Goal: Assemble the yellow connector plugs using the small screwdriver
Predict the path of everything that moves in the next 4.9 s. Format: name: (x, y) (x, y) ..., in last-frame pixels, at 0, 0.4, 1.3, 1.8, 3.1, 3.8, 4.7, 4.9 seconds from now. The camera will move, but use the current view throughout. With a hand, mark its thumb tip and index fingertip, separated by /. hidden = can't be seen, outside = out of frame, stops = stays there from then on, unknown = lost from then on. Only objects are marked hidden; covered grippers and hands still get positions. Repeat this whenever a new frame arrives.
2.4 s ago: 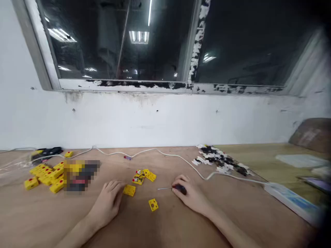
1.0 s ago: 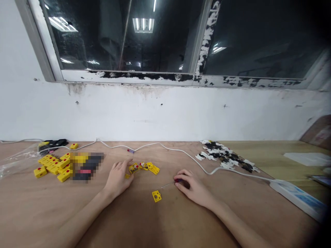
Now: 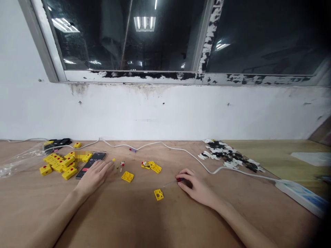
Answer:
small screwdriver with purple and red handle: (179, 180) (180, 180) (180, 180) (181, 179) (179, 179) (180, 178) (190, 170) (190, 171)
open yellow connector body: (113, 161) (118, 164) (111, 165) (134, 192) (140, 200) (144, 197) stops
yellow rectangular connector shell: (127, 177) (127, 177) (127, 177) (127, 177) (160, 197) (183, 171) stops
left hand: (108, 170)/(115, 164) (114, 173)/(120, 165) (108, 169)/(108, 170) (129, 187)/(123, 200) (133, 193)/(141, 192) (119, 174)/(123, 170) (138, 201)/(143, 197) (138, 200)/(143, 196)
right hand: (179, 182)/(176, 180) (182, 181)/(178, 180) (182, 182)/(177, 180) (183, 180)/(177, 176) (165, 202)/(160, 193) (186, 179)/(183, 177) (191, 164)/(190, 161) (191, 164)/(190, 162)

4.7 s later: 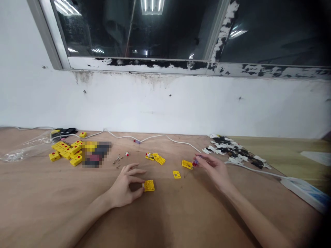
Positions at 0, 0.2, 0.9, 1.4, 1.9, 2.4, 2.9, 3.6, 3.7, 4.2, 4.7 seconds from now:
small screwdriver with purple and red handle: (195, 163) (195, 164) (193, 162) (192, 161) (184, 180) (177, 185) (168, 179) (148, 164) (148, 165) (148, 165) (148, 168)
left hand: (142, 189)/(148, 185) (142, 187)/(147, 185) (114, 166)/(115, 166) (118, 168)/(117, 170) (153, 187)/(151, 200) (154, 188)/(153, 201) (150, 182)/(153, 193) (144, 187)/(145, 184) stops
right hand: (196, 157)/(195, 154) (196, 157)/(194, 155) (193, 161)/(192, 156) (191, 164)/(190, 154) (188, 182)/(199, 173) (181, 188)/(191, 179) (173, 181)/(179, 172) (148, 166)/(148, 155) (148, 166)/(148, 155) (148, 167)/(148, 156) (148, 171)/(147, 161)

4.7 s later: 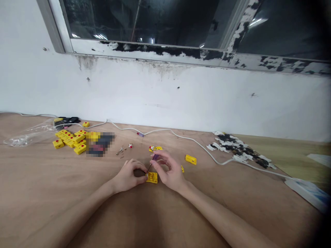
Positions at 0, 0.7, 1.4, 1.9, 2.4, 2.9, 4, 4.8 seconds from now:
small screwdriver with purple and red handle: (154, 161) (151, 159) (148, 161) (144, 161) (144, 162) (148, 162) hidden hidden
left hand: (148, 178)/(148, 174) (148, 178)/(148, 174) (148, 178)/(148, 175) (148, 178)/(147, 176) (147, 177)/(148, 175) (149, 178)/(149, 175) (147, 184)/(153, 174) (148, 180)/(150, 169)
right hand: (154, 163)/(153, 153) (154, 159)/(150, 152) (150, 159)/(142, 152) (144, 158)/(135, 152) (145, 158)/(135, 157) (151, 158)/(141, 157) (156, 171)/(163, 175) unknown

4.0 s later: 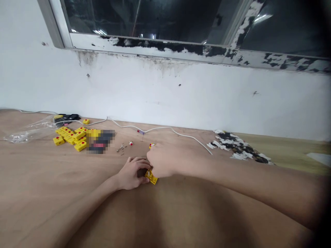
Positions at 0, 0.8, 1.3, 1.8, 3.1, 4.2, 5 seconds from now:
small screwdriver with purple and red handle: hidden hidden (159, 165) (162, 173) (168, 174) (164, 173) (175, 168)
open yellow connector body: (152, 177) (150, 171) (143, 164) (145, 172) (160, 175) (156, 180) (157, 178)
left hand: (148, 182)/(153, 171) (149, 177)/(150, 166) (141, 156)/(148, 155) (147, 166)/(151, 164) (156, 176)/(158, 167) (141, 170)/(141, 168) (121, 151)/(122, 151)

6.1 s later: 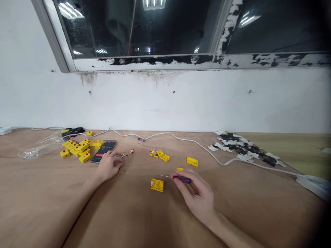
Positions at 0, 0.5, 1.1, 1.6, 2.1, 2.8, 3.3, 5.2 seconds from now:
small screwdriver with purple and red handle: (176, 178) (181, 183) (178, 185) (173, 186) (176, 180) (174, 182) (175, 180) (180, 173)
left hand: (123, 162)/(124, 165) (156, 185)/(153, 191) (160, 190)/(155, 195) (161, 191)/(156, 196) (157, 185)/(155, 191) (158, 186)/(155, 192) (157, 185)/(157, 189) unknown
right hand: (177, 180)/(175, 175) (183, 183)/(187, 173) (180, 187)/(182, 176) (178, 188)/(175, 174) (179, 181)/(178, 168) (178, 184)/(177, 171) (179, 182)/(180, 170) (182, 174)/(185, 165)

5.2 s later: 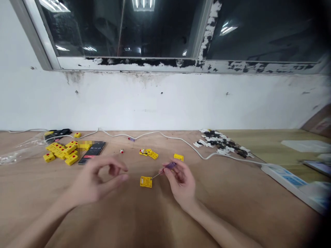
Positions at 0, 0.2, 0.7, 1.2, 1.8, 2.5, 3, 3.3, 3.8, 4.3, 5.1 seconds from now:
small screwdriver with purple and red handle: (165, 169) (158, 162) (151, 163) (150, 166) (148, 169) (142, 169) (141, 172) (141, 171) (141, 170) (142, 171) (145, 169)
right hand: (167, 170)/(169, 161) (159, 162)/(159, 153) (151, 163)/(151, 154) (150, 167)/(149, 157) (149, 171)/(147, 161) (144, 169)/(137, 164) (139, 173)/(130, 167) (140, 172)/(131, 165) (141, 172)/(131, 164) (142, 171)/(132, 162) (144, 170)/(140, 170)

